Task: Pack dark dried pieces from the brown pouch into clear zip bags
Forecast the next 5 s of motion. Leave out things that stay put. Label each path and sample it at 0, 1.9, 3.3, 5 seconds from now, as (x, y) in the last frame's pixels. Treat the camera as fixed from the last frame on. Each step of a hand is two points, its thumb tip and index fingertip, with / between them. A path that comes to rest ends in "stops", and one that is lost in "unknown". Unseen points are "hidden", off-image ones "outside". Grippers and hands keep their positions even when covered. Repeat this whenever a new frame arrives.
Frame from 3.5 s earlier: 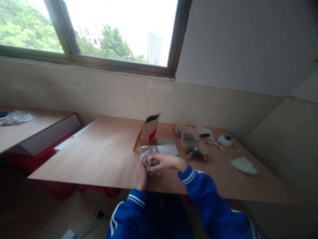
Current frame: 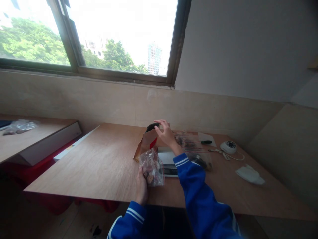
right hand: (156, 127)/(154, 122) (161, 154)/(164, 148) (154, 178)/(151, 178) (153, 179)/(152, 179)

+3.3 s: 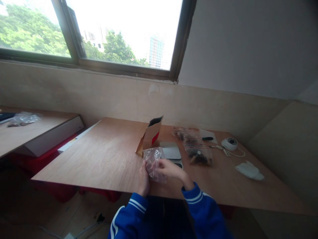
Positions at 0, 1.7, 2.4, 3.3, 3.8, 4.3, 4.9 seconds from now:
clear zip bag: (155, 164) (154, 166) (154, 166) (160, 172) (170, 159) (152, 184) (123, 158)
left hand: (146, 160)/(152, 158) (146, 160)/(152, 160) (146, 160)/(150, 157) (152, 154)/(155, 154) (148, 159)/(152, 159) (139, 185)/(140, 180) (110, 161)/(103, 158)
right hand: (155, 170)/(153, 171) (155, 172)/(154, 172) (165, 129)/(162, 124) (171, 178)/(171, 170) (179, 172)/(179, 165) (191, 173)/(186, 172) (201, 150)/(199, 145)

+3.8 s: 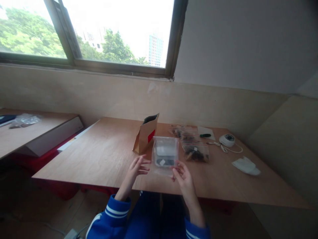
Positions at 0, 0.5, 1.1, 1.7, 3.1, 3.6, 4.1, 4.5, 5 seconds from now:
clear zip bag: (165, 156) (146, 180) (119, 156) stops
clear zip bag with white label: (196, 153) (196, 153) (193, 152) (192, 152) (150, 173) (156, 172) (152, 160) (148, 161) (148, 162)
left hand: (142, 156)/(147, 156) (133, 182)/(135, 177) (107, 159)/(100, 156) (145, 170)/(147, 172) (149, 174)/(146, 184) (145, 168)/(152, 165) (145, 155)/(148, 153) (143, 157)/(148, 154) (143, 157)/(145, 151)
right hand: (173, 168)/(174, 162) (185, 170)/(181, 169) (198, 147)/(196, 143) (199, 154)/(196, 154) (165, 166)/(165, 170) (170, 165)/(169, 166) (160, 160)/(157, 155) (152, 168)/(149, 151) (149, 166)/(145, 150)

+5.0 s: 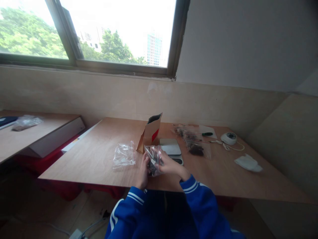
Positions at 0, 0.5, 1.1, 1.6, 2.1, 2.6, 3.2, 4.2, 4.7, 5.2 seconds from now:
tan dried pieces: hidden hidden (157, 155) (164, 134) (158, 116) (157, 118) hidden hidden hidden hidden
right hand: (155, 164)/(150, 149) (155, 159)/(152, 148) (155, 160)/(154, 154) (164, 137)/(166, 132) (156, 120)/(156, 114) (156, 120)/(154, 117) (156, 120)/(156, 124) (151, 174)/(145, 159) (153, 173)/(149, 164) (154, 167)/(153, 161)

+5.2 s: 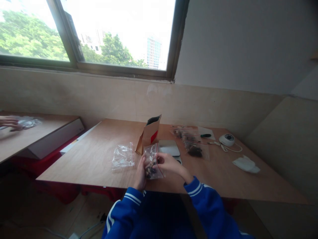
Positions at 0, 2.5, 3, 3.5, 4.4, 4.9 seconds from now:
tan dried pieces: hidden hidden hidden hidden (160, 124) (155, 120)
right hand: (152, 168)/(152, 162) (153, 177)/(150, 176) (148, 178)/(147, 175) unknown

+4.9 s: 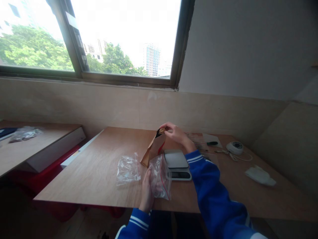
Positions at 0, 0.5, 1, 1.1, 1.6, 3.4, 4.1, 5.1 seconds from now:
clear zip bag with white label: (160, 177) (162, 179) (164, 182) (162, 186) (163, 180) (128, 163) (128, 166) (128, 166)
clear zip bag of dark dried pieces: (207, 163) (207, 163) (207, 163) (207, 163) (207, 163) (210, 164) (168, 188) (160, 182)
right hand: (165, 132)/(159, 129) (173, 165)/(170, 161) (167, 186)/(169, 180) (167, 189)/(169, 185) (169, 184)/(171, 186) (213, 154)/(213, 157) (164, 185)/(167, 189) (164, 180)/(165, 183)

